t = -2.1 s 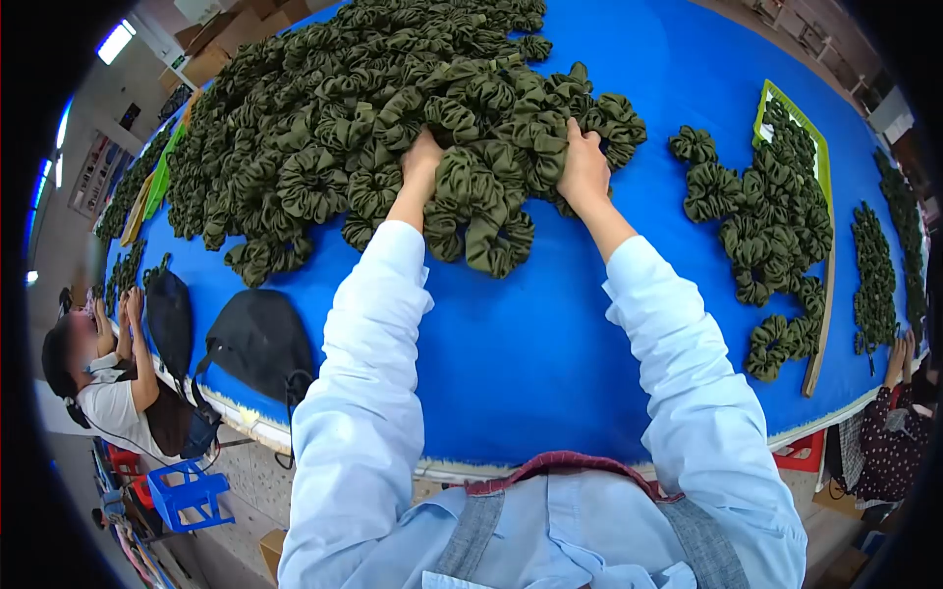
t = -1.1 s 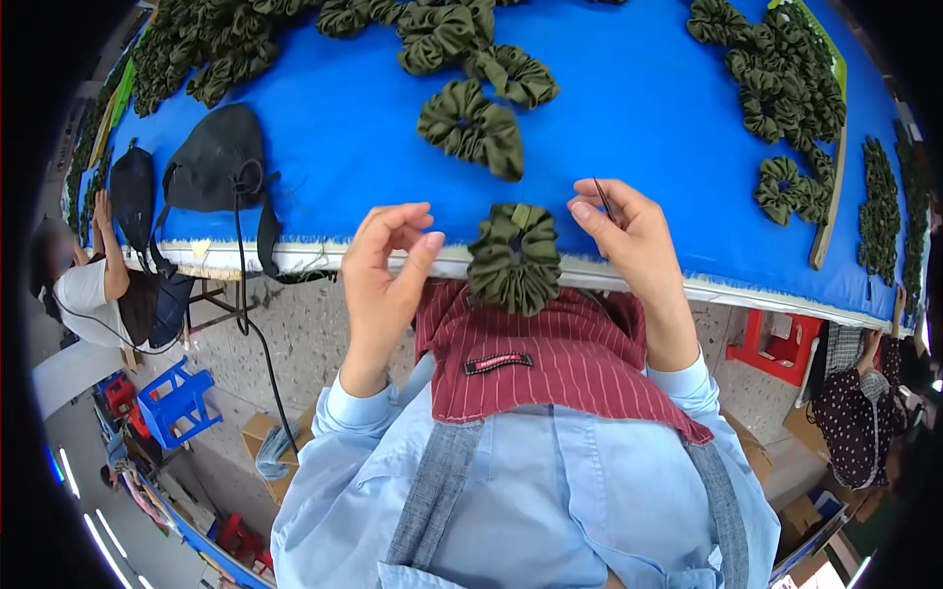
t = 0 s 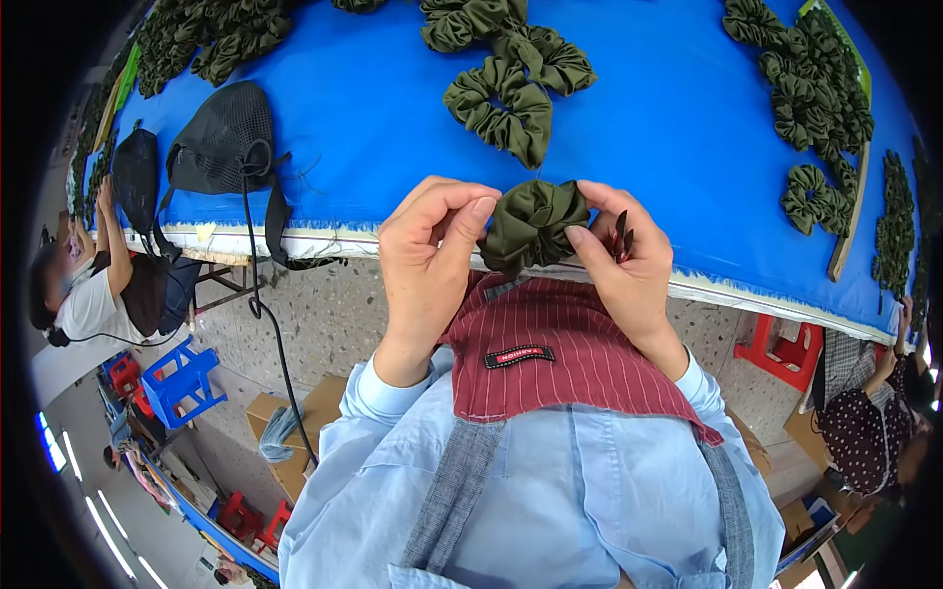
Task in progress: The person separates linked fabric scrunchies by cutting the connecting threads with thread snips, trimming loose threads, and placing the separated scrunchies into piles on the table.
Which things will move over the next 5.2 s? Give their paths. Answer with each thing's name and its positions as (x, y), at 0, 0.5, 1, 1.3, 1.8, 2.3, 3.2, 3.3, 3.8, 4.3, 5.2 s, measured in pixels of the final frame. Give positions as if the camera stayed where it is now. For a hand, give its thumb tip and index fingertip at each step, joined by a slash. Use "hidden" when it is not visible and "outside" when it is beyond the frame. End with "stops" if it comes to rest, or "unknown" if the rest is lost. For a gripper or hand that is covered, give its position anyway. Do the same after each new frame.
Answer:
red-handled thread snips: (620, 239) (579, 232) (538, 222) (538, 221) (541, 233) (543, 244) (586, 239) (592, 239) (619, 236) (617, 232) (620, 211)
olive green fabric scrunchie: (533, 225) (539, 225) (545, 216) (545, 217) (534, 201) (492, 270) (490, 274) (490, 274) (513, 206) (534, 169) (511, 195)
left hand: (490, 215)/(495, 199) (484, 202)/(496, 203) (500, 215)/(504, 214) (513, 223)/(513, 223) (494, 194)/(470, 169) (482, 252)/(476, 230) (476, 259)/(476, 240) (477, 256)/(478, 240) (461, 206)/(461, 161) (522, 233)/(526, 186) (448, 167)/(498, 183)
right hand: (577, 238)/(579, 190) (568, 248)/(573, 198) (564, 245)/(563, 205) (571, 248)/(564, 209) (568, 217)/(569, 189) (549, 262)/(541, 242) (529, 244)/(529, 253) (529, 245)/(528, 252) (551, 262)/(562, 203) (566, 249)/(567, 183) (566, 239)/(558, 175)

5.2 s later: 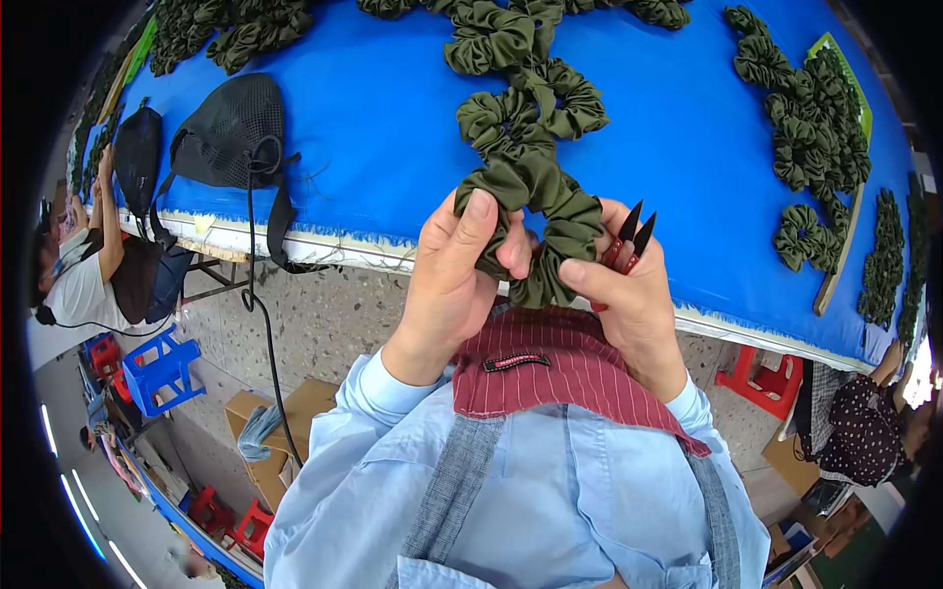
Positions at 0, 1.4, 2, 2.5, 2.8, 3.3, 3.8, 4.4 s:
red-handled thread snips: (626, 247) (619, 243) (689, 272) (770, 301) (772, 312) stops
olive green fabric scrunchie: (529, 225) (541, 195) (685, 205) (797, 246) (801, 252) stops
left hand: (471, 192)/(517, 212) (519, 211)/(531, 187) (416, 175)/(368, 139) (358, 306)/(345, 300) (331, 259)/(320, 251) (341, 304)/(342, 308) (311, 267)/(333, 278) (269, 241)/(272, 236)
right hand: (574, 270)/(570, 207) (555, 245)/(573, 195) (709, 224)/(706, 207) (803, 270)/(797, 264) (810, 283)/(805, 279) (813, 289)/(808, 283) (813, 290)/(807, 282) (805, 291)/(799, 282)

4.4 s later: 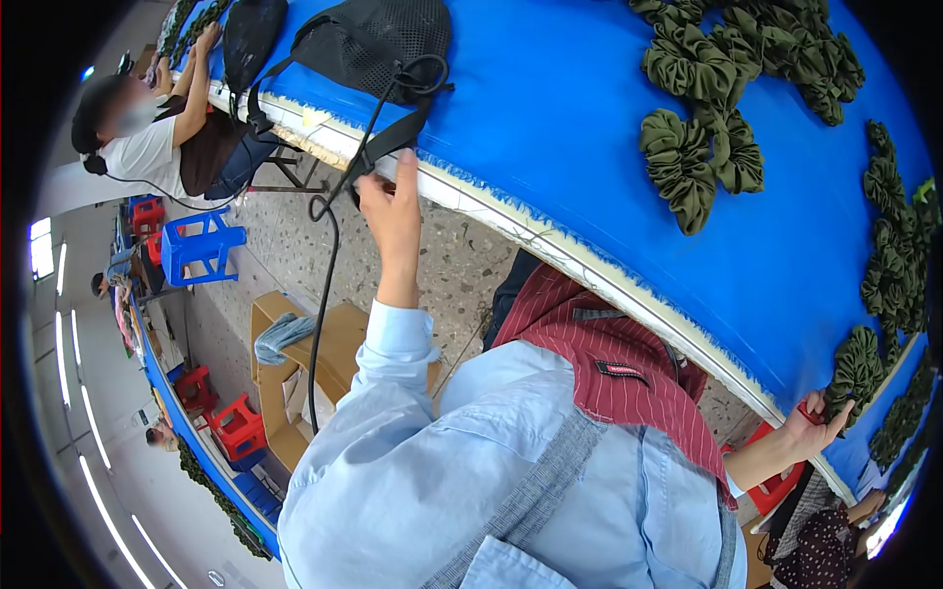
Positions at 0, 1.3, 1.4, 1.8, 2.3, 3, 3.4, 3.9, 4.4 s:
red-handled thread snips: (812, 412) (811, 417) (811, 416) (810, 419) (811, 419) (811, 410) (822, 415) (870, 327) (844, 279)
olive green fabric scrunchie: (856, 373) (857, 373) (857, 372) (856, 373) (857, 373) (858, 370) (857, 369) (861, 296) (859, 289)
left hand: (391, 161)/(392, 158) (488, 253)/(482, 238) (517, 238)/(513, 222) (526, 257)/(524, 247) (419, 252)/(405, 245) (345, 186)/(377, 178) (466, 63)/(519, 46) (831, 232)/(836, 197) (834, 320)/(866, 238)
right hand: (843, 408)/(842, 397) (844, 412)/(843, 403) (845, 412)/(844, 402) (842, 414)/(841, 405) (844, 414)/(844, 405) (844, 414)/(844, 405) (863, 400)/(861, 394) (864, 317)/(866, 304) (862, 282)/(878, 260)

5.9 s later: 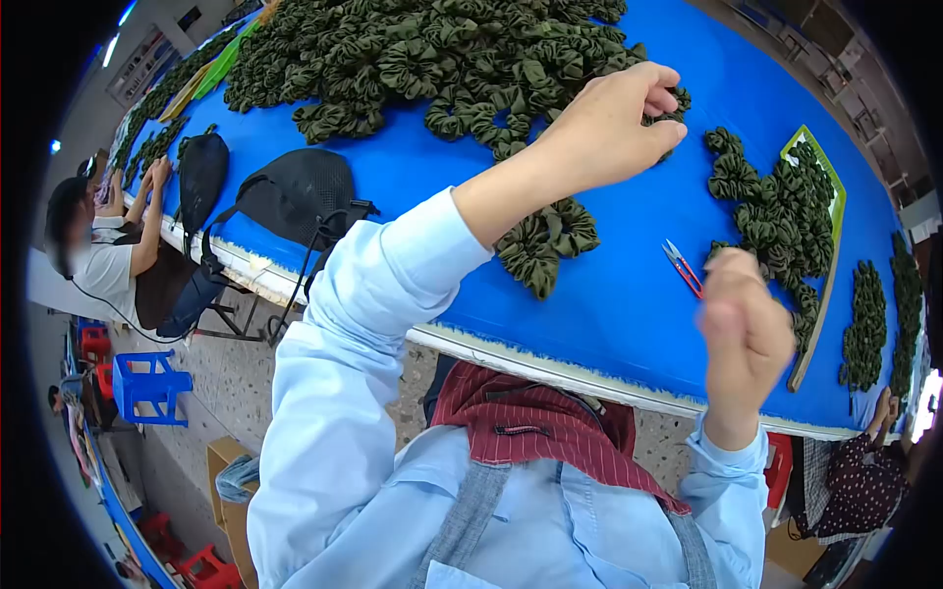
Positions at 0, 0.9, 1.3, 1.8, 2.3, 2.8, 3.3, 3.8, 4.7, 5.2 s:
left hand: (678, 133)/(671, 90) (682, 132)/(679, 123) (572, 333)/(587, 315) outside (465, 580)/(457, 579) (326, 497)/(331, 523) (351, 571)/(357, 546) outside/(469, 542) outside outside/(458, 530)
right hand: (676, 320)/(680, 294) (453, 583)/(436, 558) (527, 584)/(502, 582) (582, 507)/(564, 494) (636, 428)/(632, 405) (663, 408)/(657, 380) (631, 394)/(627, 370) (636, 373)/(634, 354) (641, 371)/(640, 353) (647, 375)/(643, 358)

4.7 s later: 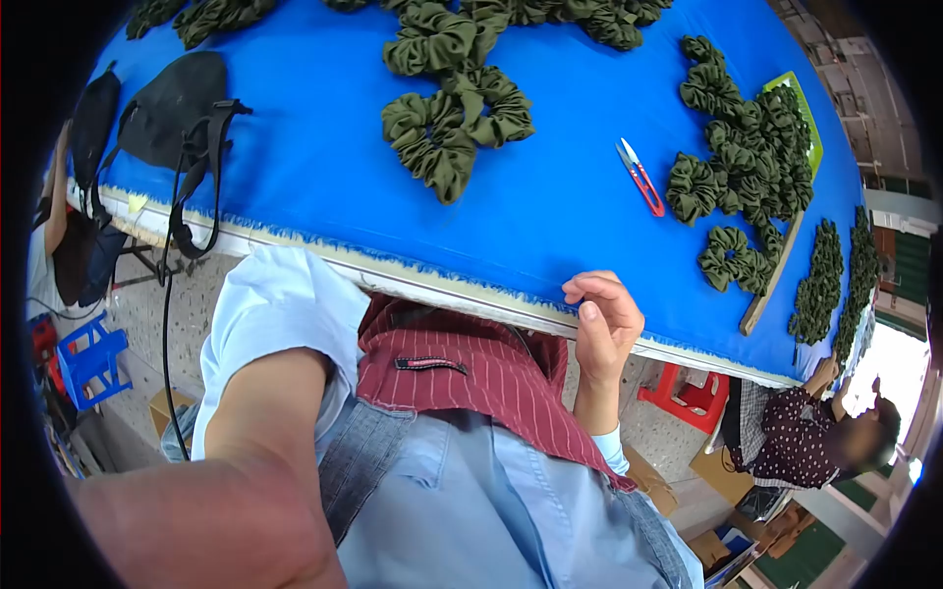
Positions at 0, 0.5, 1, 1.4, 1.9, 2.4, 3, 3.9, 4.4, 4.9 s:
red-handled thread snips: (641, 178) (641, 178) (641, 178) (641, 178) (641, 178) (641, 178) (630, 168) (466, 238) (458, 240) (518, 226)
olive green fabric scrunchie: (429, 141) (429, 141) (429, 141) (429, 141) (429, 141) (429, 141) (429, 141) (419, 174) (423, 169) (438, 163)
right hand: (581, 305)/(581, 282) (589, 310)/(585, 287) (585, 309)/(584, 285) (582, 308)/(580, 284) (584, 311)/(583, 288) (597, 303)/(599, 283) (645, 188)/(647, 169) (469, 266)/(486, 226) (470, 262)/(480, 228) (515, 248)/(528, 216)

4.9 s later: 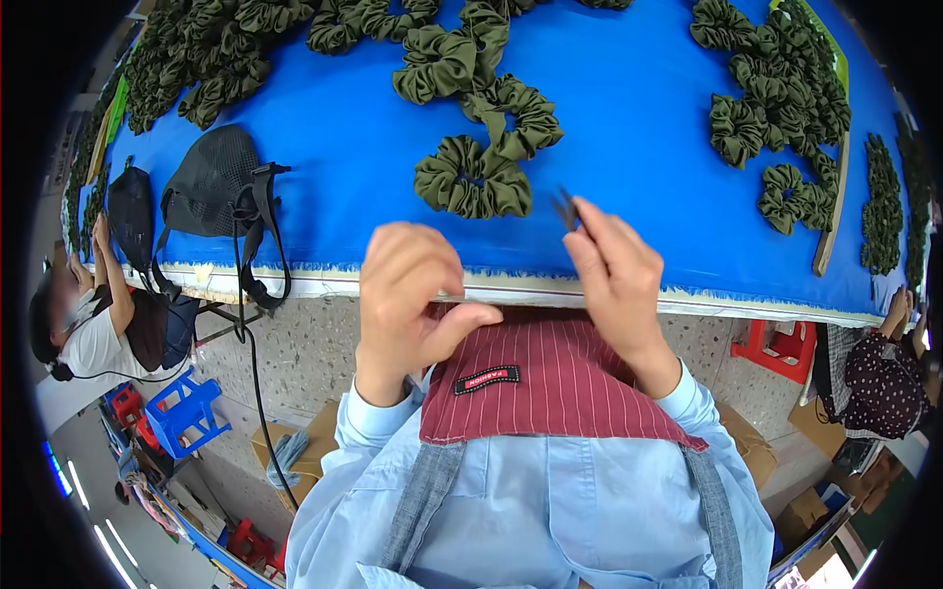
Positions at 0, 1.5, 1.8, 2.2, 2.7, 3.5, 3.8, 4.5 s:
red-handled thread snips: (569, 214) (483, 250) (481, 247) (478, 248) (582, 242) (621, 285) (647, 302) hidden
olive green fabric scrunchie: (471, 178) (424, 280) (421, 282) (419, 284) (484, 273) (604, 287) (567, 297) (799, 182)
left hand: (477, 268)/(467, 258) (430, 265)/(428, 248) (429, 268)/(428, 250) (429, 271)/(428, 253) (465, 309)/(446, 197) (545, 279)/(559, 236) (512, 276)/(523, 233) (446, 213)/(440, 203)
right hand: (568, 238)/(573, 205) (486, 263)/(477, 247) (492, 255)/(480, 254) (492, 258)/(478, 251) (515, 293)/(520, 259) (575, 299)/(562, 240) (609, 319)/(601, 293) (596, 216)/(595, 173)

